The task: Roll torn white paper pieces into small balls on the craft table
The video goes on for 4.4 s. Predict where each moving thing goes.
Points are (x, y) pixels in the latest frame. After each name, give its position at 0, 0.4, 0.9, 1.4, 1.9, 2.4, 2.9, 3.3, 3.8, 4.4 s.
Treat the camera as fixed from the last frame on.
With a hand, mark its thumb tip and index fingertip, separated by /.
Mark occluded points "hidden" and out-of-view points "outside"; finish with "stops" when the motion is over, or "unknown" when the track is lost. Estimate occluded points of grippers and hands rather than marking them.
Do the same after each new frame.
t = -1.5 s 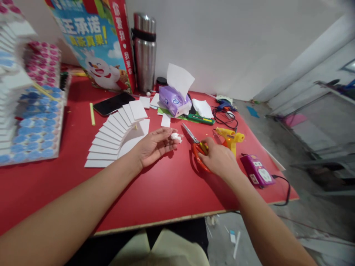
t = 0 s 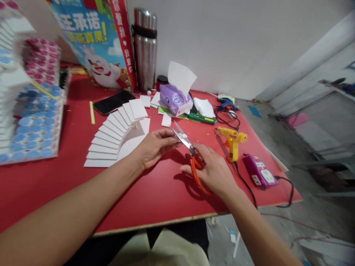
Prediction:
scissors with red and yellow handles: (194, 154) (198, 153) (202, 145) (190, 131) stops
small round white paper piece: (179, 137) (180, 138) (182, 139) (180, 139) (180, 139) (180, 140) (170, 133) (168, 137) stops
left hand: (182, 140)/(177, 136) (182, 139)/(178, 135) (184, 142)/(183, 134) (185, 142)/(186, 136) (183, 143)/(183, 138) (183, 143)/(184, 139) (171, 133)/(173, 130) (169, 136)/(171, 136) (168, 135)/(170, 128) (171, 136)/(175, 133)
right hand: (182, 164)/(191, 150) (190, 156)/(195, 152) (201, 149)/(206, 141) (182, 129)/(182, 143) (181, 135)/(182, 145) (179, 140)/(183, 146) (188, 136)/(186, 131) (181, 141)/(179, 143) (205, 128)/(203, 129) (204, 115)/(198, 111)

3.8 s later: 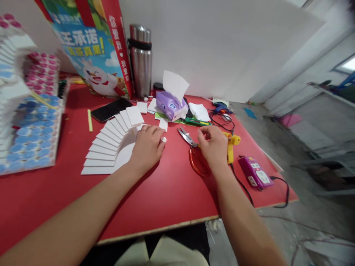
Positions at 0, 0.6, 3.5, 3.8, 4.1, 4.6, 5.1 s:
small round white paper piece: (164, 139) (166, 140) (165, 127) (162, 129) (159, 132) (153, 137) (153, 137)
white tissue sheet: hidden hidden (220, 126) (196, 142) (187, 149) (187, 151) (185, 153)
left hand: (164, 140)/(166, 133) (167, 140)/(171, 137) (154, 121)/(159, 119) (166, 141)/(171, 140) (159, 139)/(165, 141) (156, 138)/(165, 127) (151, 138)/(157, 127)
right hand: (200, 132)/(197, 133) (197, 120)/(192, 116) (220, 92)/(219, 96) unknown

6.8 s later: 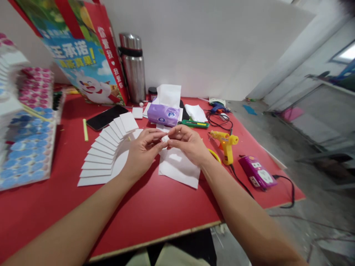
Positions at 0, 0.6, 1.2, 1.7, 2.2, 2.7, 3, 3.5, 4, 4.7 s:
scissors with red and yellow handles: (213, 154) (213, 154) (213, 154) (213, 154) (213, 154) (196, 149) (205, 142) (189, 159) (189, 158) (198, 151)
small round white paper piece: (165, 139) (163, 138) (162, 138) (155, 132) (165, 140) (170, 145) stops
white tissue sheet: (180, 163) (180, 163) (180, 163) (177, 164) (169, 189) stops
left hand: (167, 142)/(168, 135) (165, 143)/(164, 139) (164, 138)/(162, 134) (158, 133)/(156, 128) (168, 140)/(166, 136) (172, 146)/(171, 141) (169, 144)/(169, 138) (169, 145)/(167, 140) (171, 146)/(170, 141) (173, 149)/(170, 140)
right hand: (168, 142)/(170, 135) (164, 140)/(166, 140) (186, 133)/(189, 126) (176, 148)/(174, 133) (180, 170)/(178, 169) (201, 161)/(201, 152) (206, 157)/(203, 141) (185, 174)/(190, 155) (186, 170)/(189, 154) (199, 154)/(203, 153)

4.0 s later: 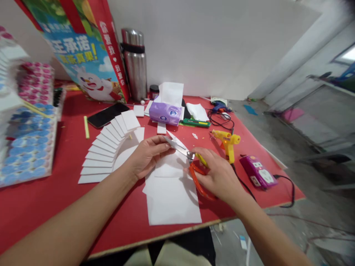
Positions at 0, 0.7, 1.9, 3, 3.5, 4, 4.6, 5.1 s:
scissors with red and yellow handles: (191, 157) (200, 150) (203, 149) stops
small round white paper piece: (172, 143) (171, 143) (146, 144) stops
white fan-shaped staircase model: (110, 148) (110, 148) (119, 143) hidden (86, 145) stops
black smartphone: (108, 115) (108, 115) (108, 115) (108, 115) (108, 115) (116, 113) (118, 106) (132, 106)
left hand: (173, 144)/(172, 140) (175, 148)/(172, 138) (126, 150)/(116, 130) unknown
right hand: (187, 169)/(191, 153) (201, 153)/(205, 152) (157, 141)/(163, 145) (161, 134)/(165, 139) (161, 134)/(165, 138) (162, 136)/(164, 138) (164, 133)/(165, 132) (165, 135)/(165, 133)

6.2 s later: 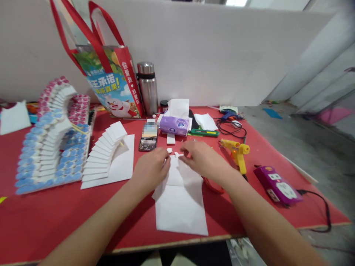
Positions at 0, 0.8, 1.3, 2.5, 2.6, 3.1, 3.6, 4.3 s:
white tissue sheet: (179, 194) (179, 179) (168, 168) (182, 178) (180, 171) (179, 171) (176, 165) (196, 179)
left hand: (168, 158)/(167, 162) (176, 160)/(172, 145) (162, 155)/(162, 152) (177, 163)/(179, 158) (172, 155)/(174, 153) (168, 151)/(168, 151) (164, 146)/(162, 150) (166, 150)/(165, 154)
right hand: (182, 157)/(182, 154) (184, 151)/(185, 159) (188, 135)/(182, 142) (172, 159)/(172, 149) (175, 167)/(171, 157) (173, 165)/(171, 162) (178, 172)/(180, 171) unknown

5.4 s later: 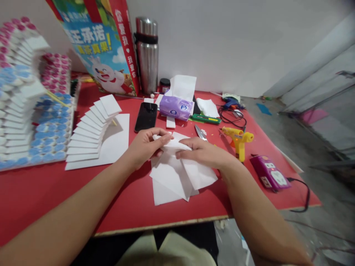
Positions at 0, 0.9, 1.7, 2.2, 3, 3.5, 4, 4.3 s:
white tissue sheet: (186, 157) (183, 151) (187, 157) (188, 166) (190, 165) (181, 166) stops
left hand: (175, 136)/(171, 140) (170, 129)/(171, 144) (174, 148)/(173, 146) (171, 145)/(175, 142) (174, 150)/(173, 154) (172, 141)/(170, 154) (173, 142)/(170, 149) (168, 144)/(167, 144)
right hand: (176, 157)/(178, 159) (174, 147)/(176, 156) (175, 146)/(180, 154) (175, 141)/(179, 148) (178, 145)/(181, 151) (176, 146)/(177, 151) (175, 142)/(178, 146) (171, 139)/(174, 144)

